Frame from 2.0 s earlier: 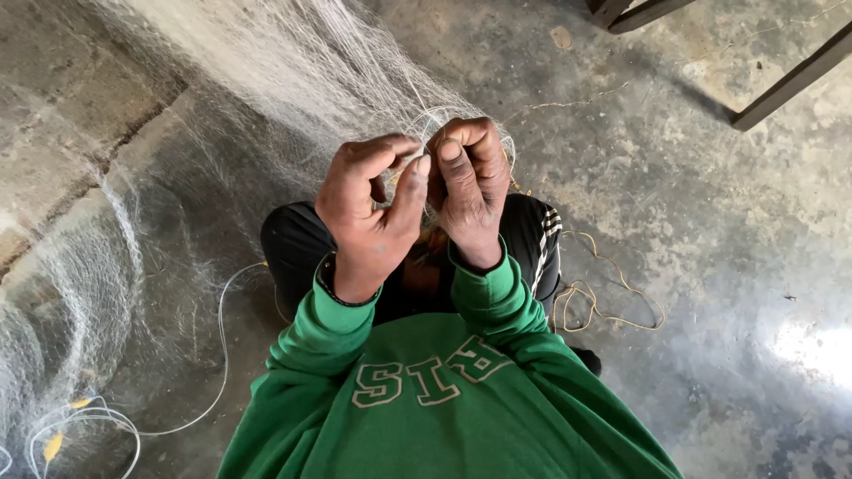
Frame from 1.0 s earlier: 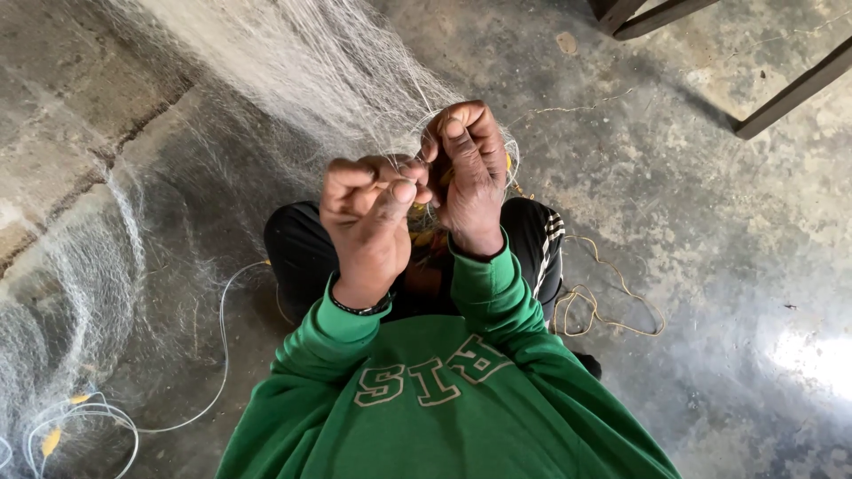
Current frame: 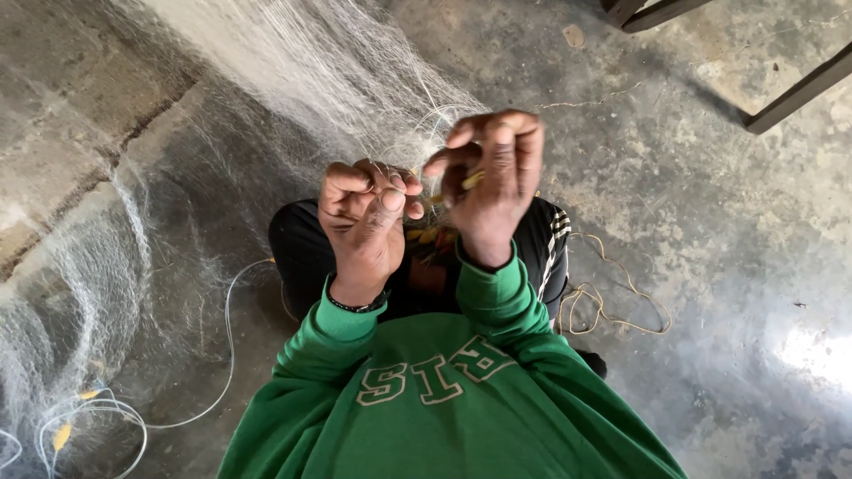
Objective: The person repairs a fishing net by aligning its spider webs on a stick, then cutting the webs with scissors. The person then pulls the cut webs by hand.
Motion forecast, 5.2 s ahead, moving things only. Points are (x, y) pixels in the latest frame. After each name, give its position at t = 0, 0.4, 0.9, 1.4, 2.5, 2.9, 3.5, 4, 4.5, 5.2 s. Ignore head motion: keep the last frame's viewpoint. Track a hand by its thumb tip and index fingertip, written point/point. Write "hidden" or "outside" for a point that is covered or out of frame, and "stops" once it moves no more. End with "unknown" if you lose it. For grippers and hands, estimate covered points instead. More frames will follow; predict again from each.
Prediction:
yellow netting needle stick: (471, 181) (501, 167) (440, 188) (417, 193) (459, 180) (441, 197) (482, 176) (501, 175) (505, 171) (385, 191)
left hand: (396, 198)/(370, 189) (390, 199)/(362, 192) (390, 180)/(365, 185) (377, 169)/(354, 181) (364, 221)/(353, 196) (400, 212)/(369, 198) (374, 201)/(350, 201) (368, 199)/(345, 193) (366, 205)/(346, 199) (369, 206)/(346, 222)
right hand: (511, 126)/(494, 130) (556, 116)/(545, 104) (515, 138)/(461, 127) (442, 178)/(409, 177) (457, 189)/(458, 172) (437, 206)/(433, 199) (502, 176)/(482, 173) (527, 167)/(506, 168) (520, 170)/(516, 148) (389, 187)/(386, 186)

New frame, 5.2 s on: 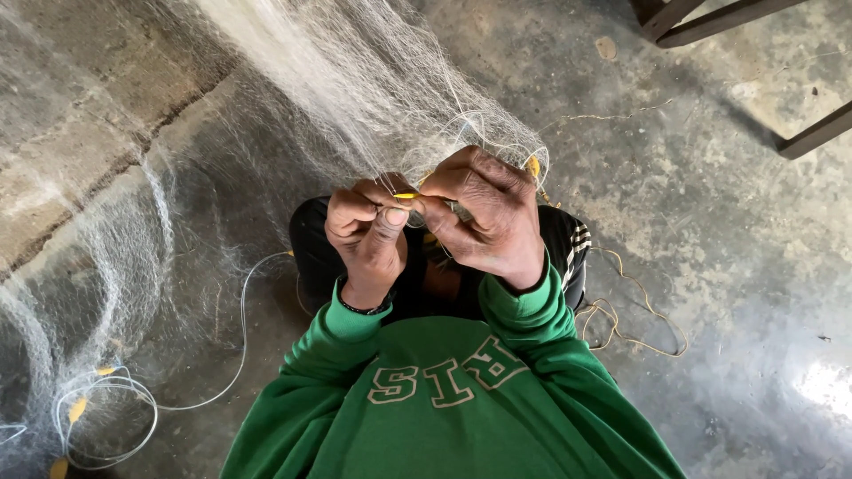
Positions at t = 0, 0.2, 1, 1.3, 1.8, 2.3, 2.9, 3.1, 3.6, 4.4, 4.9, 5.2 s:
yellow netting needle stick: (418, 197) (416, 205) (408, 212) (403, 232) (469, 211) (431, 208) (443, 331) (431, 330) (410, 310) (418, 222) (408, 233) (418, 253)
left hand: (397, 209)/(374, 223) (402, 206)/(376, 223) (410, 210)/(387, 225) (411, 215)/(395, 222) (408, 205)/(375, 218) (411, 205)/(374, 219) (408, 206)/(379, 218) (402, 214)/(378, 225) (398, 221)/(374, 229) (398, 232)/(371, 233) (411, 234)/(397, 237) (414, 216)/(377, 228)
right hand: (422, 193)/(420, 192) (426, 199)/(420, 204) (415, 228)/(415, 215) (401, 211)/(393, 230) (481, 202)/(458, 186) (438, 200)/(428, 192) (438, 362)/(431, 363) (437, 337)/(424, 337) (423, 304)/(402, 308) (440, 215)/(425, 224) (405, 236)/(390, 232) (403, 285)/(426, 289)

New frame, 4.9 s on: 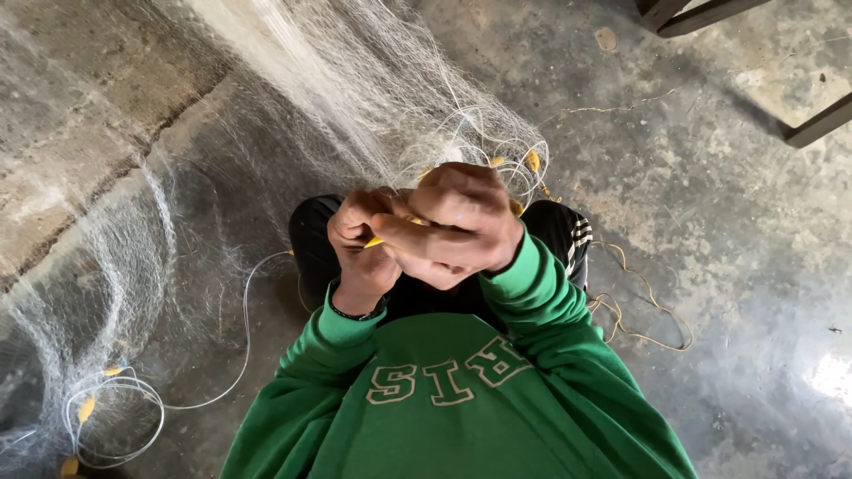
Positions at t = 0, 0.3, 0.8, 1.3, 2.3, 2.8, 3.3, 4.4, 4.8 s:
yellow netting needle stick: (397, 232) (408, 251) (459, 247) (464, 202) (442, 213) (442, 217) (431, 233) (548, 259) (536, 280)
left hand: (403, 233)/(390, 235) (406, 214)/(370, 227) (407, 220)/(383, 251) (396, 210)/(364, 227) (393, 222)/(373, 228) (399, 219)/(379, 227) (404, 222)/(368, 240) (416, 218)/(383, 242) (413, 211)/(374, 234)
right hand: (394, 235)/(379, 231) (394, 284)/(416, 287) (490, 278)/(485, 269) (476, 195)/(464, 195) (459, 203)/(449, 213) (453, 203)/(449, 218) (442, 224)/(440, 231) (586, 263)/(594, 270) (553, 283)/(557, 280)

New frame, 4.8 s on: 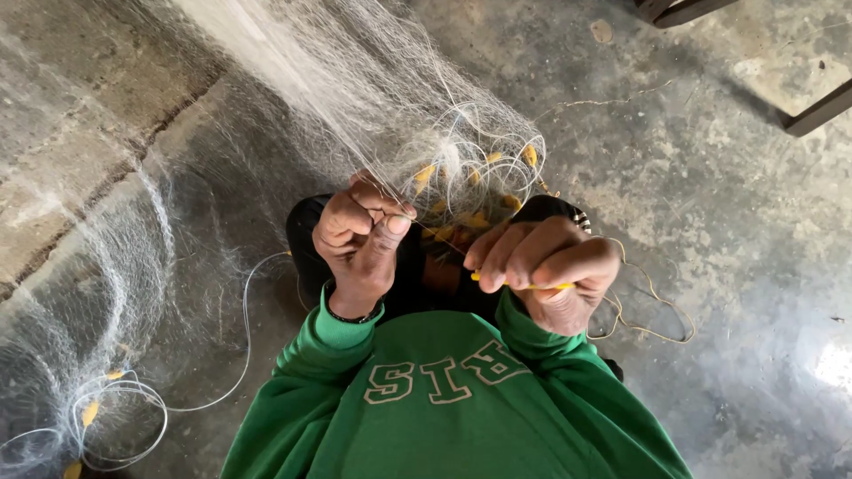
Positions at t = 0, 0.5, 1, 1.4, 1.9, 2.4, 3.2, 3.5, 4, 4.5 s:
white fishing net: (333, 82) (342, 81) (340, 87) (342, 91) (345, 83) (343, 84) (321, 82) (311, 77) (328, 64) (329, 70)
yellow netting needle stick: (523, 282) (450, 345) (440, 256) (433, 243) (417, 261) (429, 223) (408, 235) (392, 238) (420, 315) (470, 194)
left hand: (400, 213)/(362, 238) (430, 232)/(397, 218) (374, 262)/(389, 222) (380, 256)/(386, 222) (352, 272)/(372, 214) (404, 270)/(380, 225) (371, 227)/(396, 214) (366, 209)/(402, 201) (421, 197)/(411, 176) (413, 224)/(415, 207)
right hand: (540, 285)/(545, 281) (456, 340)/(443, 349) (448, 262)/(432, 256) (435, 246)/(427, 239) (430, 258)/(417, 251) (449, 224)/(441, 227) (407, 241)/(416, 219) (387, 219)/(373, 229) (413, 342)/(407, 361) (474, 191)/(467, 196)

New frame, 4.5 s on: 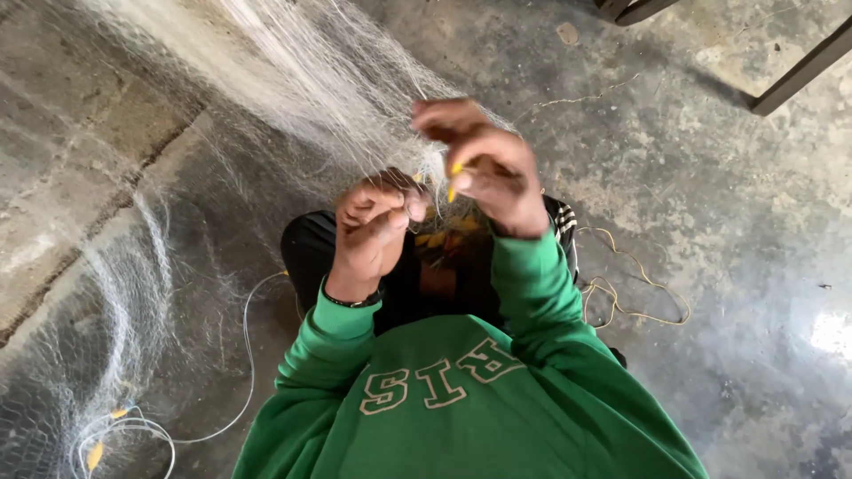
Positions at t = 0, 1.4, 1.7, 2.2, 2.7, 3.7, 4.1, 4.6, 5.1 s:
white fishing net: (313, 80) (328, 87) (328, 88) (323, 91) (322, 89) (332, 79) (322, 65) (328, 88) (314, 97)
yellow netting needle stick: (454, 181) (472, 194) (474, 186) (483, 157) (494, 156) (557, 162) (545, 184) (524, 187) (522, 177)
left hand: (404, 219)/(404, 202) (388, 188)/(387, 192) (415, 186)/(418, 183) (303, 209)/(313, 209) (230, 213)/(234, 203) (261, 207)/(243, 213) (413, 130)/(396, 96) (376, 184)/(364, 189) (342, 232)/(332, 238)
right hand: (457, 177)/(452, 183) (457, 191)/(457, 189) (475, 172)/(473, 167) (488, 135)/(483, 131) (500, 137)/(498, 128) (577, 139)/(565, 145) (564, 166)/(548, 167) (532, 180)/(526, 171) (535, 163)/(522, 165)

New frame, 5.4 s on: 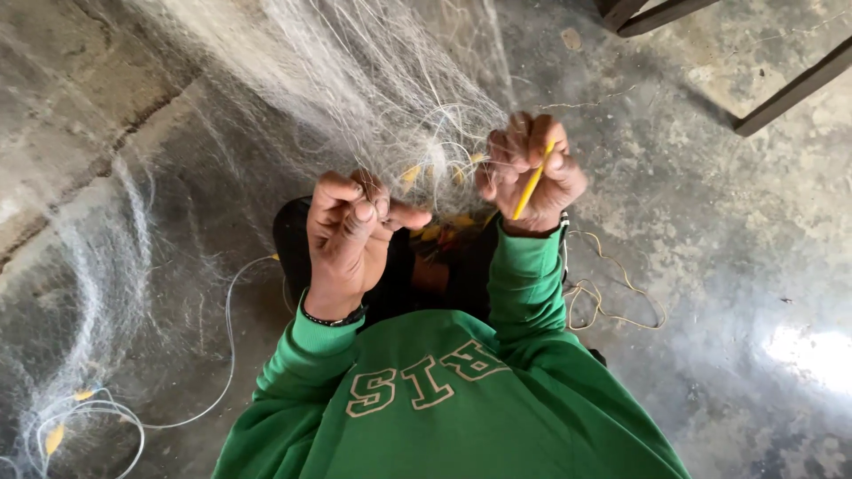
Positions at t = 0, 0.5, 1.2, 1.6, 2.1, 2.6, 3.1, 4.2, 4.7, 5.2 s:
white fishing net: (353, 80) (350, 77) (348, 84) (370, 83) (381, 85) (366, 78) (368, 82) (373, 82) (371, 84) (365, 83)
yellow netting needle stick: (534, 181) (512, 187) (498, 194) (532, 204) (554, 209) (543, 212) (535, 201) (543, 212) (545, 215) (546, 217)
left hand: (364, 213)/(354, 197) (355, 217)/(351, 188) (348, 211)/(334, 182) (366, 204)/(348, 192) (427, 237)/(408, 247) (478, 154)/(464, 157) (423, 201)/(402, 197) (411, 195)/(389, 201) (407, 175)/(385, 170) (456, 159)/(431, 160)
right hand: (553, 162)/(540, 163) (524, 171)/(515, 172) (511, 178)/(498, 181) (549, 187)/(538, 187) (574, 192)/(562, 195) (561, 199)/(549, 201) (552, 185)/(541, 186) (559, 198)/(546, 199) (562, 202)/(551, 204) (565, 202)/(551, 205)

